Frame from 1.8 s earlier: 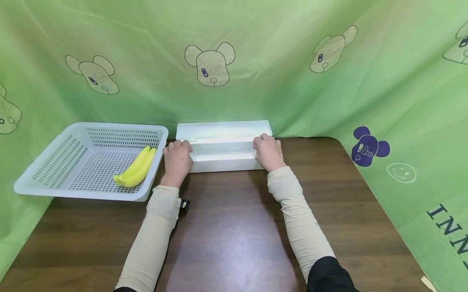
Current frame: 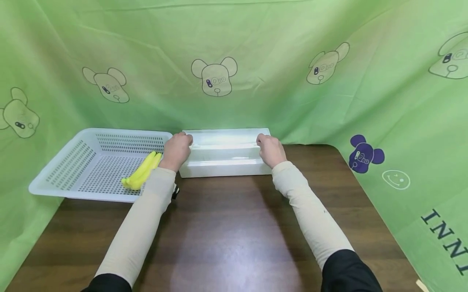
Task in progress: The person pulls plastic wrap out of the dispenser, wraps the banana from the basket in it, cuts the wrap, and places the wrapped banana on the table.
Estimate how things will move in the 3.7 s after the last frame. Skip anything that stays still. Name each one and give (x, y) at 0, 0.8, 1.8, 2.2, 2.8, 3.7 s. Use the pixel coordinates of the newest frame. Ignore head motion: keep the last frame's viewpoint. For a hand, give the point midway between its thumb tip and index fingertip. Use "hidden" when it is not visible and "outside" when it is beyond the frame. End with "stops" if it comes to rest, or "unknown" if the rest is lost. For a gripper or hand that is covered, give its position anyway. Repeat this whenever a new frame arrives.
clear plastic wrap sheet: (224, 149) (225, 148) (224, 144) (224, 144) (224, 141) (225, 135)
left hand: (198, 147) (200, 138) (198, 132) (199, 130) (198, 124) (196, 118)
right hand: (272, 144) (273, 137) (273, 130) (274, 128) (276, 124) (277, 118)

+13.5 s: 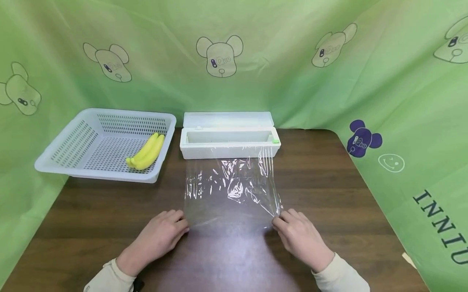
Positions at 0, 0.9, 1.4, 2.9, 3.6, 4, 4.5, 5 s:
yellow banana bunch: (148, 153) (148, 153) (148, 153) (148, 153) (146, 154) (141, 145) (150, 134) (146, 129)
left hand: (199, 229) (205, 215) (203, 220) (155, 152) (144, 155) (143, 134) (163, 120) (154, 111)
right hand: (287, 226) (275, 210) (282, 224) (283, 139) stops

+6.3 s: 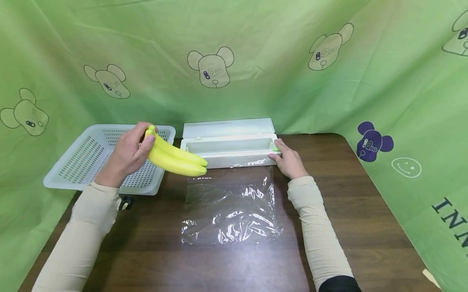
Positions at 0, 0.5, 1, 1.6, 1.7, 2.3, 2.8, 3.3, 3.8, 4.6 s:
yellow banana bunch: (174, 160) (201, 176) (226, 192) (234, 201) (233, 200) (230, 194) stops
left hand: (167, 134) (194, 153) (220, 183) (226, 195) (226, 195) (223, 189) (207, 191) (202, 241) (200, 236) (198, 223)

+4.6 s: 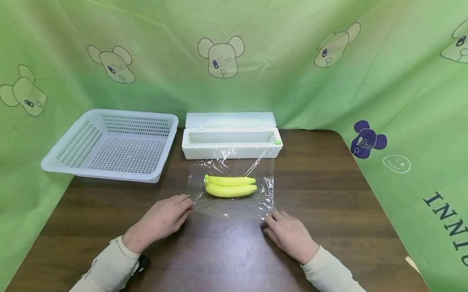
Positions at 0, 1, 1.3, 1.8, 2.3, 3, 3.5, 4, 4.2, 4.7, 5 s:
clear plastic wrap sheet: (231, 190) (232, 176) (233, 176) (233, 176) (234, 176) (234, 176) (233, 175) (231, 170) (230, 168) (231, 163) (232, 162)
yellow banana bunch: (230, 187) (230, 187) (230, 187) (230, 187) (230, 187) (234, 181) (233, 180) (230, 173) (230, 170) (231, 163) (232, 163)
left hand: (202, 211) (205, 181) (210, 169) (217, 172) (212, 167) (228, 170) (226, 167) (222, 160) (222, 161) (222, 159) (217, 155)
right hand: (280, 226) (291, 183) (288, 178) (282, 184) (283, 177) (265, 185) (265, 178) (263, 168) (262, 165) (269, 161) (273, 158)

